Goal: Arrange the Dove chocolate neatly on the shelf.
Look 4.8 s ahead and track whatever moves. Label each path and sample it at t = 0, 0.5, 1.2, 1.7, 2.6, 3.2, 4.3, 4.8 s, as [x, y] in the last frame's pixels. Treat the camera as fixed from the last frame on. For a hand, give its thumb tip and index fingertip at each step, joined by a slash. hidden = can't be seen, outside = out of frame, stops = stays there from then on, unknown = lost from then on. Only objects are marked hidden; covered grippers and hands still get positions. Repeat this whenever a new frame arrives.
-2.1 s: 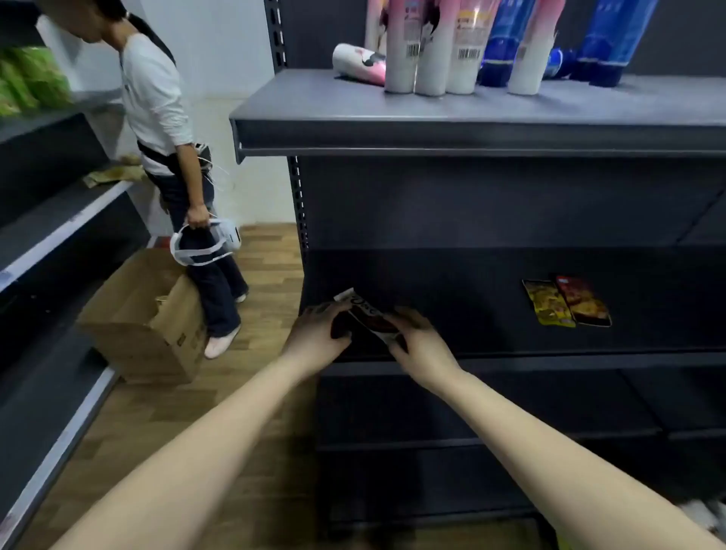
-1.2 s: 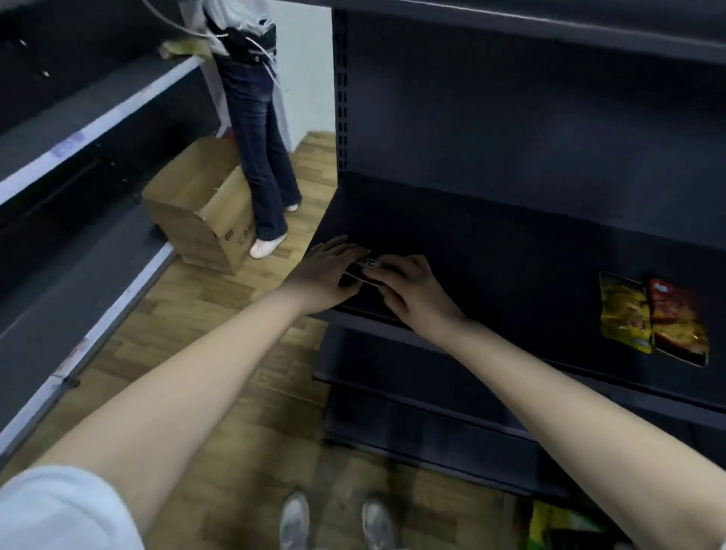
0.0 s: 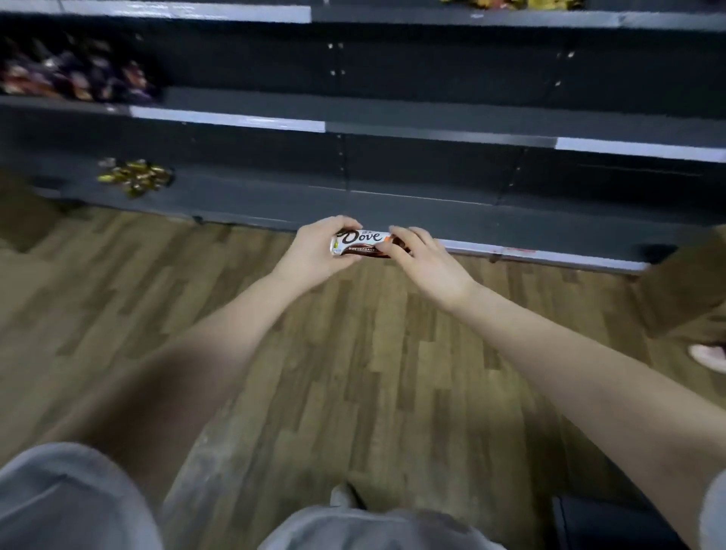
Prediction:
white and brown Dove chocolate bar: [366, 243] [123, 268] outside outside outside outside outside outside
left hand: [358, 260]/[358, 233] [128, 285]/[117, 267] outside outside outside outside outside outside
right hand: [423, 262]/[384, 233] [198, 266]/[142, 251] outside outside outside outside outside outside

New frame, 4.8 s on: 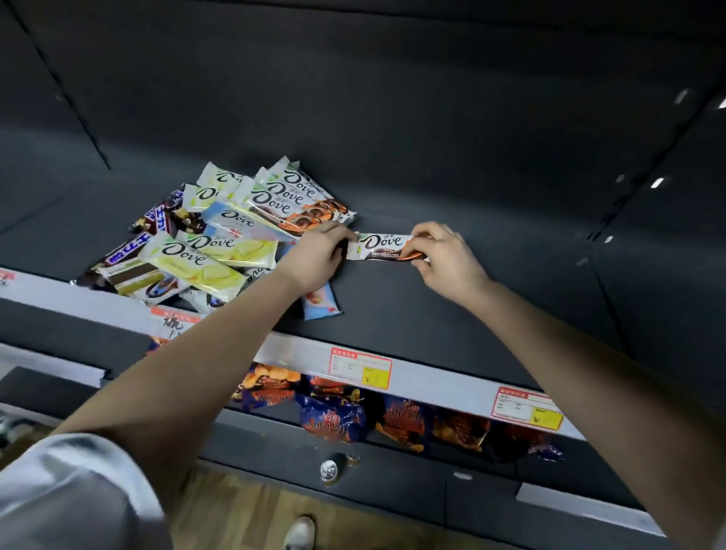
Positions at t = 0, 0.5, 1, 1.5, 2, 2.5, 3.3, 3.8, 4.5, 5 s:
white and brown Dove chocolate bar: [385, 246] [385, 219] [380, 218] [381, 224] [381, 218] [382, 214] [381, 206] stops
white and brown Dove chocolate bar: [284, 213] [284, 213] [284, 213] [284, 213] [284, 213] [284, 213] [284, 213] [272, 223] [237, 221] [224, 210]
left hand: [330, 250]/[350, 241] [344, 220]/[354, 210] [338, 206]/[333, 201] [353, 217]/[350, 201] [350, 214]/[344, 195] [337, 211]/[343, 203] [333, 240]/[335, 232] [257, 211]/[274, 208] [234, 235]/[223, 199] [212, 220]/[199, 171]
right hand: [417, 261]/[404, 254] [408, 234]/[398, 228] [404, 231]/[396, 219] [393, 231]/[393, 222] [396, 232]/[389, 211] [396, 226]/[400, 227] [347, 242]/[346, 240] [318, 247]/[307, 219] [251, 217]/[257, 184] [235, 213]/[217, 176]

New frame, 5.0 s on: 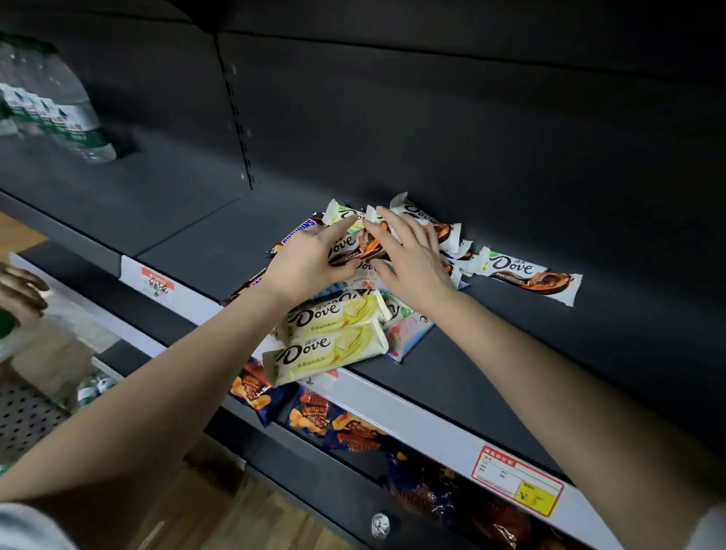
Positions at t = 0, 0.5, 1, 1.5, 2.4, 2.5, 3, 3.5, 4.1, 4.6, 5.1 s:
white and brown Dove chocolate bar: [354, 246] [472, 255] [533, 308] [518, 289] [518, 278] [519, 277] [520, 277] [518, 277] [521, 279] [542, 281] [539, 284]
left hand: [357, 263]/[354, 212] [470, 277]/[489, 218] [492, 308]/[513, 280] [485, 288]/[493, 264] [481, 278]/[488, 256] [481, 277]/[487, 256] [478, 276]/[485, 256] [480, 276]/[488, 254] [485, 277]/[491, 251] [497, 277]/[512, 256] [498, 280]/[509, 259]
right hand: [377, 256]/[367, 218] [483, 275]/[495, 237] [553, 327]/[567, 293] [543, 308]/[549, 278] [543, 302]/[553, 273] [544, 302]/[554, 273] [549, 301]/[557, 275] [548, 302]/[558, 277] [546, 299]/[557, 274] [567, 306]/[575, 280] [557, 296]/[569, 280]

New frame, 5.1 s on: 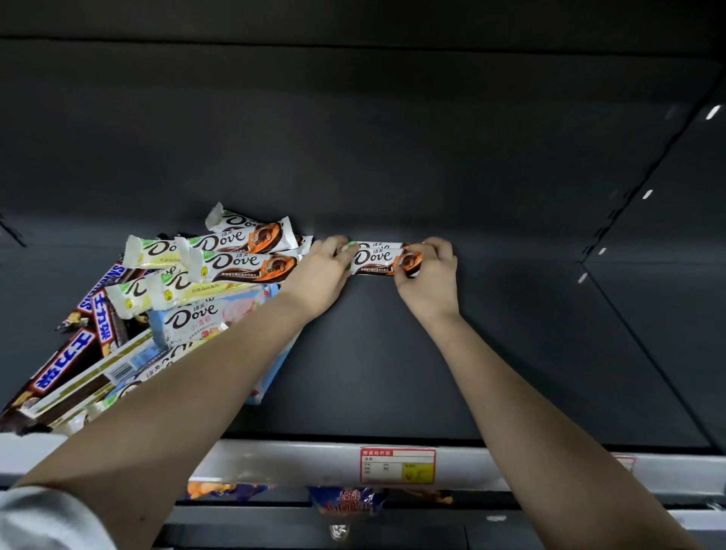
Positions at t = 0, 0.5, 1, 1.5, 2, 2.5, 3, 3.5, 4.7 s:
white and brown Dove chocolate bar: [244, 265] [244, 265] [216, 276] [243, 272] [354, 275] [381, 275] [379, 273] [381, 272] [404, 270]
left hand: [347, 268]/[352, 243] [293, 267]/[293, 236] [212, 288]/[202, 250] [223, 284]/[221, 247] [330, 287]/[333, 253] [354, 283]/[351, 256] [347, 279]/[346, 252] [349, 280]/[345, 253] [309, 263]/[307, 239]
right hand: [400, 266]/[406, 248] [333, 264]/[325, 243] [253, 282]/[245, 246] [261, 281]/[267, 244] [371, 284]/[371, 250] [414, 288]/[407, 257] [426, 285]/[413, 258] [419, 287]/[412, 258] [346, 272]/[335, 239]

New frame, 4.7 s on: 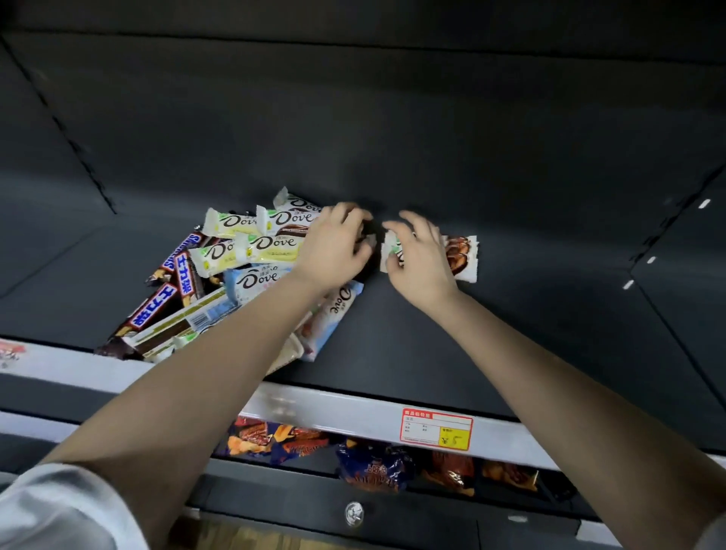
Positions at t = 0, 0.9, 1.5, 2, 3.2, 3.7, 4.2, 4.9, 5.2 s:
white and brown Dove chocolate bar: [293, 219] [295, 220] [293, 213] [375, 216] [426, 270] [426, 268] [428, 268] [433, 270] [433, 270]
left hand: [364, 243]/[363, 223] [273, 240]/[254, 211] [280, 216]/[277, 187] [356, 228]/[355, 187] [379, 294]/[395, 276] [371, 298]/[399, 281] [386, 280]/[415, 262] [300, 264]/[307, 246] [283, 249]/[294, 234]
right hand: [395, 256]/[388, 225] [315, 233]/[306, 203] [313, 226]/[311, 186] [401, 234]/[400, 200] [459, 288]/[441, 271] [463, 298]/[440, 281] [458, 295]/[438, 276] [350, 259]/[333, 232] [339, 247]/[319, 217]

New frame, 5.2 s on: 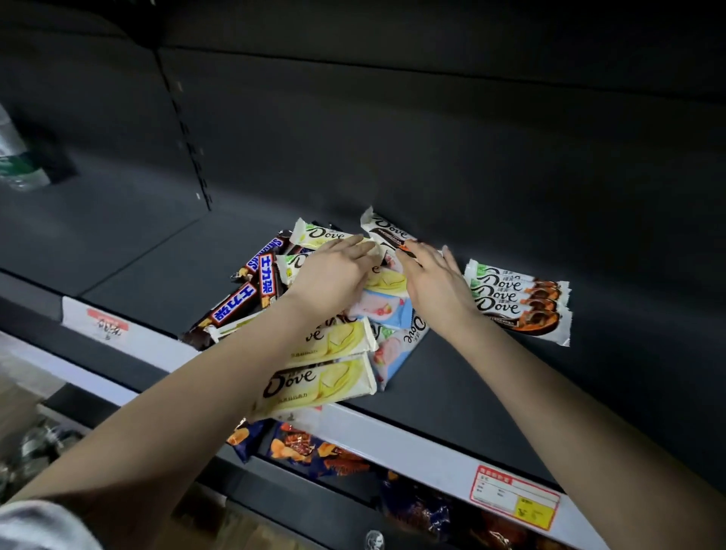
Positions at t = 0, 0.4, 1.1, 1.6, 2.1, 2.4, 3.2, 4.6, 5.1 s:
white and brown Dove chocolate bar: [391, 232] [396, 237] [431, 247] [506, 294] [504, 325] [504, 325] [499, 324] [538, 331] [538, 331]
left hand: [362, 268]/[374, 254] [379, 253]/[390, 239] [405, 252]/[411, 226] [471, 314]/[479, 287] [471, 347]/[481, 322] [476, 339]/[485, 316] [460, 330]/[479, 303] [391, 261]/[391, 236] [385, 248]/[379, 220]
right hand: [417, 273]/[400, 240] [422, 260]/[408, 233] [472, 290]/[448, 252] [545, 324]/[535, 308] [543, 360]/[534, 342] [545, 361]/[533, 339] [523, 356]/[506, 336] [447, 269]/[441, 239] [428, 262]/[417, 238]

